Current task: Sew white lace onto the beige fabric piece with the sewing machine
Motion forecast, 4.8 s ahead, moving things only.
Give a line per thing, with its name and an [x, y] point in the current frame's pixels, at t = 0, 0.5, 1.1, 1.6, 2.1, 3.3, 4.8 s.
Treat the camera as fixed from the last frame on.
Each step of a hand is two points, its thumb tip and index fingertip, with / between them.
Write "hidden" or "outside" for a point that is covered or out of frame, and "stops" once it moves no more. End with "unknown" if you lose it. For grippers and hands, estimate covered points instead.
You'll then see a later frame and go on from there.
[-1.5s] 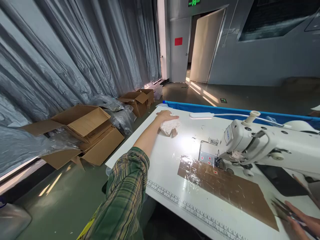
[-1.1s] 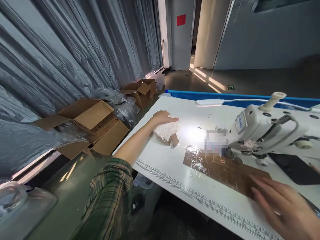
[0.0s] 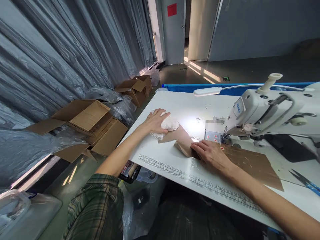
beige fabric piece: [179, 139] [205, 140] [206, 133] [202, 128] [205, 130] [207, 122] [218, 109]
pile of white lace: [166, 125] [160, 119] [164, 123] stops
left hand: [167, 132]/[170, 115] [190, 133]/[190, 118] [216, 154]/[217, 145] [210, 148]/[214, 140] [220, 137]/[215, 136] [216, 131]/[218, 134] [219, 135]/[224, 124]
right hand: [198, 150]/[192, 150] [229, 174]/[223, 158] [232, 173]/[224, 167] [247, 197]/[247, 208] [220, 165]/[213, 155] [227, 158]/[222, 150] [238, 160]/[232, 149]

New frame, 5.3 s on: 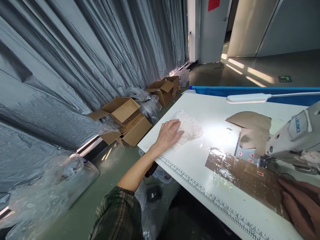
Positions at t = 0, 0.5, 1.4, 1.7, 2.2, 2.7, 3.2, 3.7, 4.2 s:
single white lace piece: hidden [203, 158] [241, 175] [247, 178] [244, 177] [248, 182] [247, 169] [240, 166] [241, 165]
left hand: [184, 132]/[182, 124] [212, 154]/[208, 151] [200, 133]/[200, 126] [199, 134]/[205, 118] [241, 160]/[236, 162] [257, 162]/[260, 165] [258, 177]/[259, 170] [256, 172]/[264, 174] [253, 174]/[252, 176]

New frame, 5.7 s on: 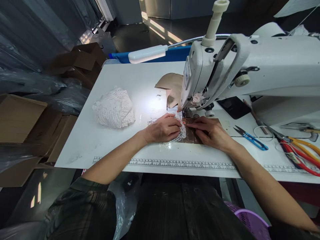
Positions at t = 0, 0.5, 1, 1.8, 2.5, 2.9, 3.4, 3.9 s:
left hand: [180, 132]/[179, 135] [179, 128]/[178, 128] [180, 130]/[182, 126] [182, 132]/[182, 125] [181, 126]/[183, 121] stops
right hand: [197, 130]/[186, 126] [194, 135]/[183, 133] [193, 136]/[182, 133] [192, 137]/[182, 132] [192, 134]/[183, 128] [194, 131]/[186, 126] [193, 131]/[185, 126] [191, 133]/[184, 129]

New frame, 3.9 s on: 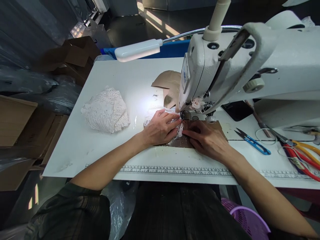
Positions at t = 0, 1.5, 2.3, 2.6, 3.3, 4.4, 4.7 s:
left hand: [178, 129]/[182, 124] [178, 136]/[178, 137] [179, 136]/[180, 137] [179, 136]/[178, 136] [179, 136]/[180, 136] [178, 135]/[181, 129] [179, 128]/[181, 124]
right hand: [190, 138]/[182, 133] [189, 133]/[178, 125] [191, 135]/[181, 131] [199, 129]/[189, 124] [194, 138]/[183, 133] [191, 142]/[180, 135] [189, 135]/[181, 129]

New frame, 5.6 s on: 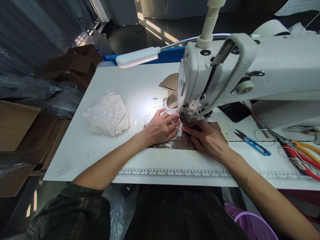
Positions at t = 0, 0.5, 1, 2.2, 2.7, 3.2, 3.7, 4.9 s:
beige fabric piece: [171, 87] [171, 87] [171, 87] [170, 87] [173, 95] stops
single white lace piece: [168, 123] [168, 123] [168, 123] [165, 132] [170, 134] stops
left hand: [178, 129]/[181, 125] [177, 128]/[180, 126] [174, 128]/[180, 125] [175, 109]/[173, 112] [175, 133]/[179, 134] [177, 144]/[183, 143] [178, 141]/[179, 141] [179, 142]/[181, 143]
right hand: [190, 136]/[182, 131] [190, 136]/[182, 130] [190, 138]/[182, 132] [181, 147]/[176, 145] [196, 132]/[186, 130] [188, 133]/[178, 128] [187, 134]/[177, 127] [194, 144]/[181, 138]

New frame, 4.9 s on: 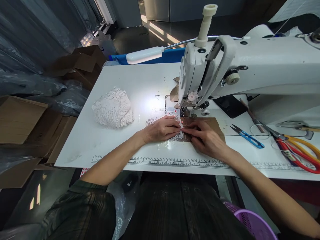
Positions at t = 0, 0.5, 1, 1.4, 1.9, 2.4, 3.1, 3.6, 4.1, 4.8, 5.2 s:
single white lace piece: [169, 126] [170, 126] [169, 125] [169, 126] [167, 125] [169, 119] [169, 118] stops
left hand: [178, 134]/[180, 135] [177, 128]/[176, 129] [178, 132]/[179, 126] [178, 132]/[180, 126] [179, 130]/[180, 125] [179, 124]/[180, 121] stops
right hand: [193, 136]/[181, 131] [190, 139]/[180, 133] [190, 139]/[180, 133] [190, 139]/[180, 133] [190, 139]/[180, 132] [188, 132]/[178, 127] stops

